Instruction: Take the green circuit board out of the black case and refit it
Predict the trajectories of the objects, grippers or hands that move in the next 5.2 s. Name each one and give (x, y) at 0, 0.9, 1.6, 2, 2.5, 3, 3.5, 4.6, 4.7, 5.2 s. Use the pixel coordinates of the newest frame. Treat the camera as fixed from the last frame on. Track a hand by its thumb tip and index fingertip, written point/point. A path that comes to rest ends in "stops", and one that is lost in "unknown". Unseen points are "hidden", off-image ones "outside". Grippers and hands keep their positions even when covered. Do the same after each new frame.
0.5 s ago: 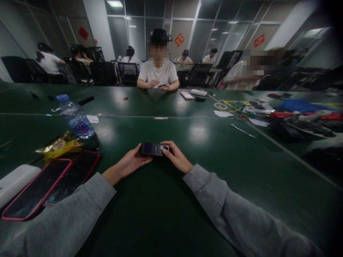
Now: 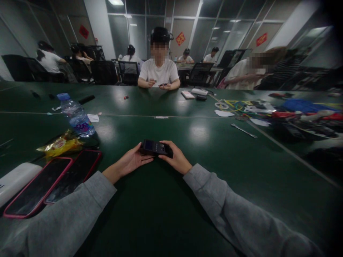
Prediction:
right hand: (160, 156)/(160, 142) (164, 154)/(168, 140) (162, 156)/(164, 140) (161, 156)/(160, 143) (160, 158)/(159, 145) (161, 154)/(160, 142) (165, 149)/(162, 143) (166, 147)/(162, 142) (166, 146)/(162, 142) (161, 154)/(160, 143)

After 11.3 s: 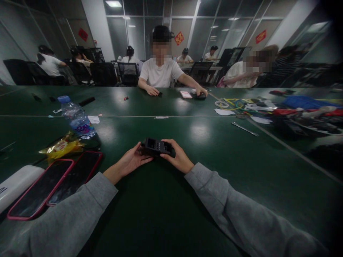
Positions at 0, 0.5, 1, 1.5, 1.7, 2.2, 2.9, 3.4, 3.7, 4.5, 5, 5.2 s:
black plastic case: (159, 147) (174, 132) (175, 137) (175, 137) (175, 137) (161, 145) (157, 153) (156, 150) stops
left hand: (143, 143)/(148, 144) (143, 144)/(149, 144) (144, 147)/(149, 144) (144, 146)/(149, 144) (142, 145)/(148, 144) (142, 144)/(148, 144) (143, 144)/(150, 144) (147, 148)/(149, 143) stops
right hand: (162, 155)/(162, 141) (176, 140)/(182, 130) (175, 141)/(180, 134) (174, 142)/(180, 133) (176, 141)/(181, 133) (164, 154)/(167, 139) (160, 161)/(159, 147) (164, 152)/(161, 143) (165, 151)/(163, 143) (166, 148)/(164, 142) stops

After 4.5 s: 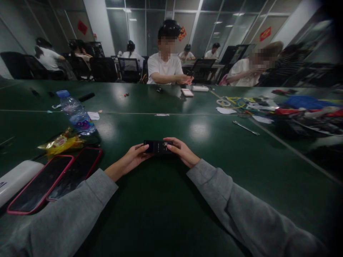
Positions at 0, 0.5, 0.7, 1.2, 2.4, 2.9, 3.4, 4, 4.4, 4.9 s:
black plastic case: (158, 147) (158, 146) (158, 146) (158, 148) (159, 145) (182, 134) (179, 137) (178, 139) (177, 139) (161, 141)
left hand: (149, 146)/(152, 144) (148, 145)/(152, 143) (148, 146)/(152, 143) (149, 146)/(151, 143) (144, 140)/(150, 142) (146, 144)/(149, 140) (147, 147)/(149, 141) (152, 154)/(149, 142) stops
right hand: (167, 146)/(165, 140) (167, 145)/(164, 142) (167, 146)/(164, 141) (167, 147)/(164, 140) (164, 153)/(164, 138) (182, 142)/(187, 131) (181, 143)/(185, 134) (180, 144)/(183, 134) (179, 144)/(183, 134) (166, 149)/(168, 134)

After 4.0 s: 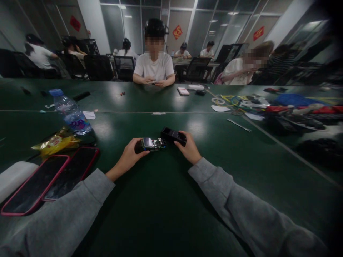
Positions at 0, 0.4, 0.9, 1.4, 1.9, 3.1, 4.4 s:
black plastic case: (174, 136) (173, 136) (157, 138) (156, 144) (155, 146) (156, 148) (158, 144)
left hand: (148, 152)/(145, 140) (146, 152)/(144, 139) (146, 151)/(145, 139) (150, 155)/(143, 132) (151, 154)/(147, 139) (151, 155)/(150, 140) (145, 152)/(144, 138)
right hand: (176, 141)/(179, 132) (175, 141)/(179, 132) (162, 146)/(163, 132) (161, 153)/(159, 138) (160, 156)/(159, 141) (163, 150)/(162, 139) (160, 150)/(161, 139)

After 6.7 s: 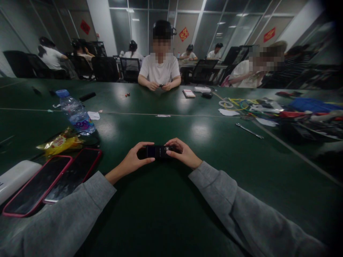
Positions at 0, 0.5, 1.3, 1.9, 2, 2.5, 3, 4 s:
left hand: (153, 159)/(153, 144) (154, 159)/(152, 143) (150, 149)/(149, 142) (148, 148)/(148, 142) (148, 148)/(148, 142) (149, 147)/(148, 141) stops
right hand: (168, 153)/(167, 145) (169, 152)/(171, 144) (171, 147)/(170, 140) (172, 145)/(171, 141) (172, 145)/(171, 141) (173, 144)/(172, 141) (174, 144)/(172, 140) (167, 158)/(167, 142)

